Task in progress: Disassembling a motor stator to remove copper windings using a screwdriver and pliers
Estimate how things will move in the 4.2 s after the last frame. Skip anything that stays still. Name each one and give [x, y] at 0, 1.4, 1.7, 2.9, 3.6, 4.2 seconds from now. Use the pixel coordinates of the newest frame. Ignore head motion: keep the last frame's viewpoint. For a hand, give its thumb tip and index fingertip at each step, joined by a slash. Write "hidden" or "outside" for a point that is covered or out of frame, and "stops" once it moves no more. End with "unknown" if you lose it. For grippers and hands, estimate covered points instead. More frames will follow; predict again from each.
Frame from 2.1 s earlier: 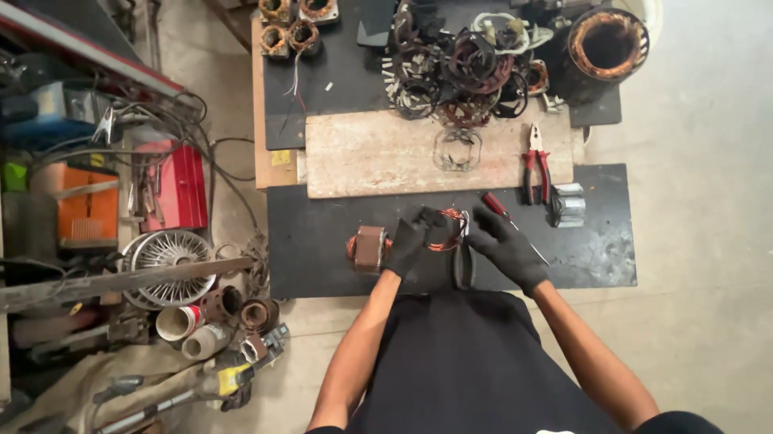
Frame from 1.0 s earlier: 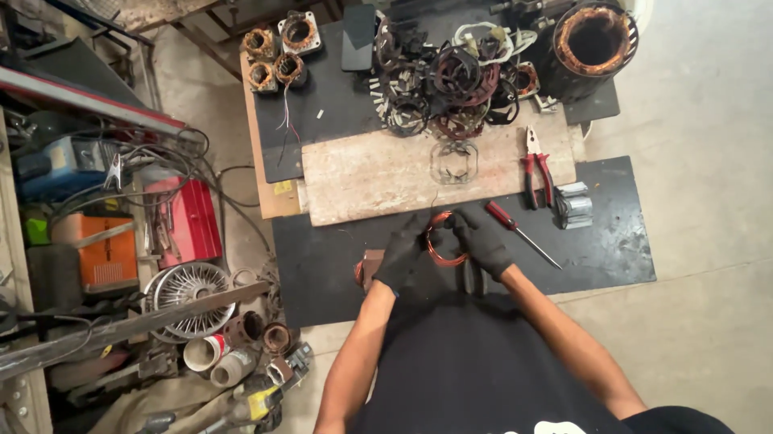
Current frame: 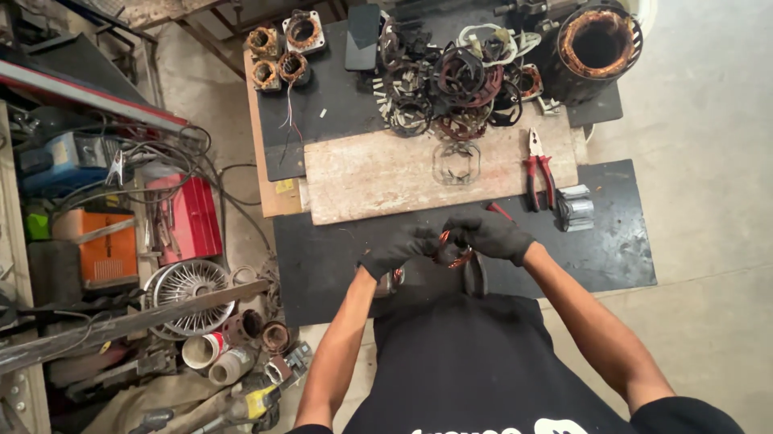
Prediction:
left hand: [430, 239]/[440, 237] [446, 230]/[442, 225] [436, 216]/[429, 210] [437, 235]/[440, 233] [443, 214]/[433, 220] [442, 234]/[449, 229]
right hand: [457, 233]/[438, 225] [460, 236]/[461, 234] [457, 233]/[463, 240] [461, 237]/[457, 233] [457, 238]/[459, 233] [461, 234]/[456, 223]

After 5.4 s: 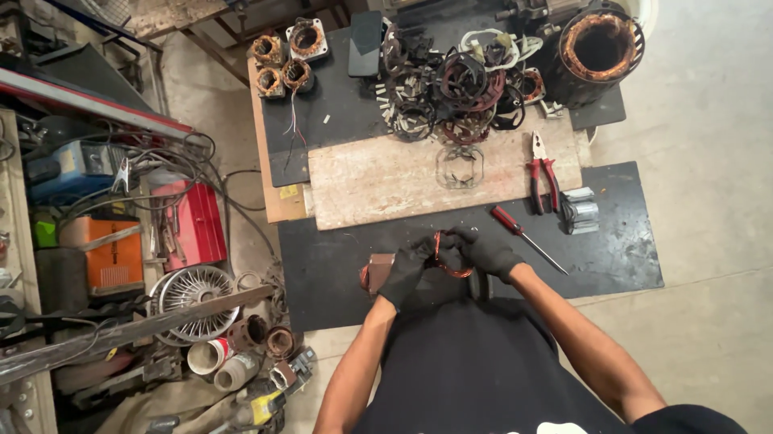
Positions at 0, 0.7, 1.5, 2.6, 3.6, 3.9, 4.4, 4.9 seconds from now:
copper wire coil: [453, 254] [456, 247] [435, 228] [450, 232] [456, 233] [452, 236] [457, 239] [456, 246]
left hand: [444, 242]/[451, 241] [447, 239]/[446, 245] [420, 218]/[410, 237] [428, 227]/[434, 224] [449, 251]/[450, 240] [437, 248]/[439, 244] [451, 248]/[445, 246] [439, 221]/[441, 238]
right hand: [463, 247]/[452, 233] [463, 240]/[462, 232] [433, 229]/[443, 229] [451, 221]/[453, 225] [465, 216]/[457, 219] [462, 223]/[455, 223] [463, 242]/[462, 230] [468, 225]/[461, 235]

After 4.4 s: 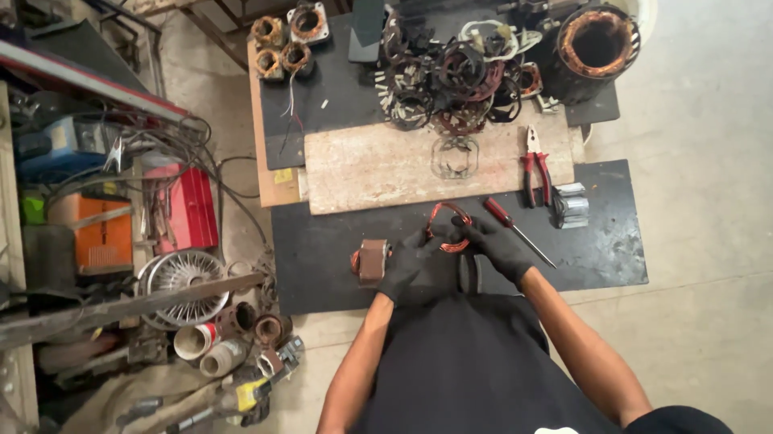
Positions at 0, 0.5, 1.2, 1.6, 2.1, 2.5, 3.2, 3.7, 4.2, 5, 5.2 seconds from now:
left hand: [442, 235]/[437, 233] [433, 209]/[434, 226] [428, 214]/[437, 222] [435, 213]/[437, 229] [383, 241]/[379, 245] [316, 283]/[329, 288] [373, 249]/[374, 239] [349, 247]/[348, 237] [339, 261]/[346, 250] [368, 265]/[369, 254] [369, 266]/[373, 259]
right hand: [454, 231]/[455, 219] [461, 215]/[453, 225] [460, 211]/[457, 221] [464, 215]/[459, 237] [485, 235]/[487, 242] [420, 258]/[414, 245] [439, 289]/[432, 276] [429, 277]/[422, 260] [395, 272]/[394, 259] [393, 261]/[393, 253] [383, 264]/[383, 252]

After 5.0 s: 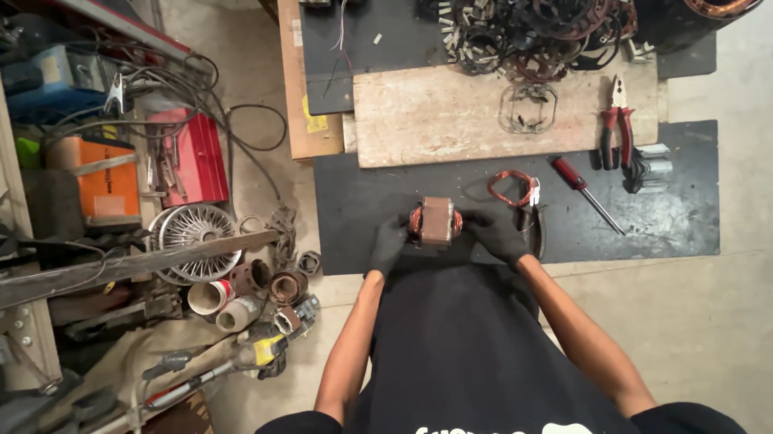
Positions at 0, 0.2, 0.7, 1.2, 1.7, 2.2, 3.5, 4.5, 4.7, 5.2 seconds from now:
left hand: [416, 225]/[417, 213] [420, 226]/[424, 218] [403, 210]/[402, 211] [409, 216]/[405, 220] [417, 208]/[417, 217] [399, 208]/[400, 215] [418, 212]/[413, 204] [405, 214]/[403, 205] [393, 207]/[401, 202] [417, 217]/[417, 216]
right hand: [459, 220]/[455, 212] [454, 223]/[450, 210] [460, 216]/[459, 209] [450, 216]/[449, 208] [464, 216]/[462, 204] [447, 213]/[448, 210] [447, 214]/[448, 214] [470, 214]/[469, 206] [458, 213]/[457, 205] [473, 212]/[474, 211]

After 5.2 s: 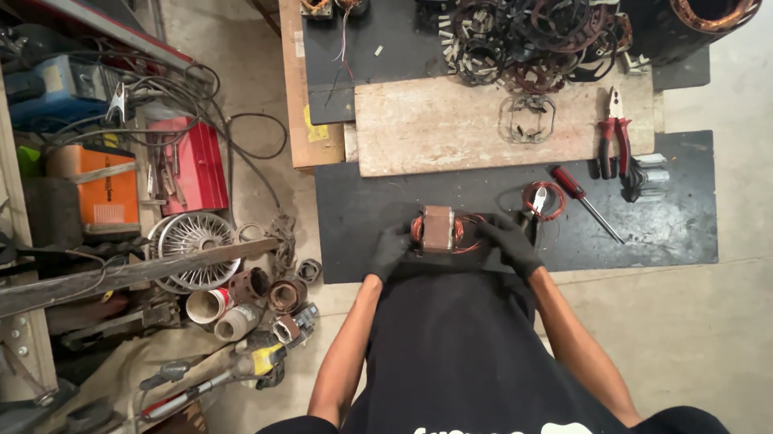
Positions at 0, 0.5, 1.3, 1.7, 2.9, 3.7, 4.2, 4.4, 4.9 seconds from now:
loose copper wire strands: [469, 235] [470, 225] [470, 225] [470, 224] [481, 229] [494, 253] [505, 247] [513, 245] [520, 253]
left hand: [419, 225]/[419, 224] [422, 229]/[420, 232] [420, 214]/[416, 218] [424, 227]/[422, 218] [414, 235]/[416, 235] [465, 269]/[461, 261] [488, 248]/[474, 234] [500, 245]/[480, 230] [508, 246]/[482, 231]
right hand: [475, 220]/[476, 219] [459, 232]/[461, 216] [447, 224]/[447, 219] [472, 223]/[469, 217] [493, 216]/[493, 206] [565, 239]/[569, 231] [549, 269]/[539, 234] [550, 269]/[539, 244] [549, 275]/[536, 263]

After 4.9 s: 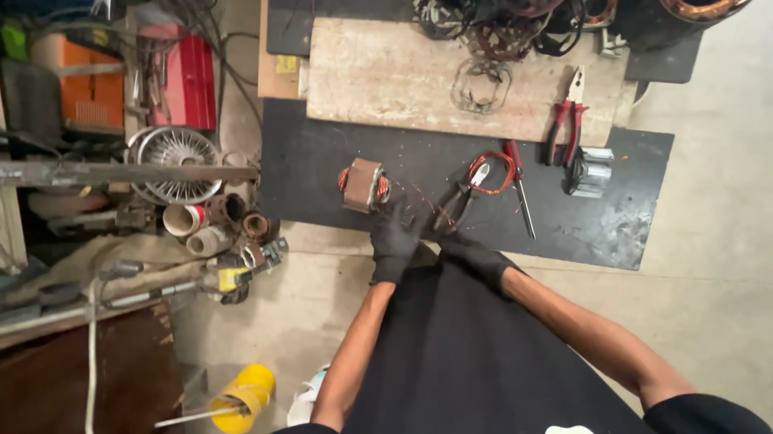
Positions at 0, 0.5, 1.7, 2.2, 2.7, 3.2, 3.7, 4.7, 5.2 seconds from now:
black-handled cutting pliers: [460, 199] [460, 199] [452, 201] [412, 197] stops
loose copper wire strands: [431, 221] [431, 216] [440, 200] [426, 191] [425, 181] [427, 189] [423, 202] [411, 214] [412, 205]
left hand: [427, 212]/[406, 193] [432, 214]/[418, 203] [467, 233]/[445, 209] [444, 205]/[432, 210] [440, 210]/[424, 204] [415, 188]/[408, 196] [426, 185]/[420, 203] [420, 189]/[423, 196] [425, 206]/[426, 216]
right hand: [442, 246]/[442, 233] [437, 240]/[440, 244] [456, 217]/[464, 216] [434, 192]/[439, 187] [414, 185]/[421, 182] [430, 192]/[429, 183] [429, 199]/[432, 198] [445, 151]/[443, 163] [428, 143]/[435, 138]

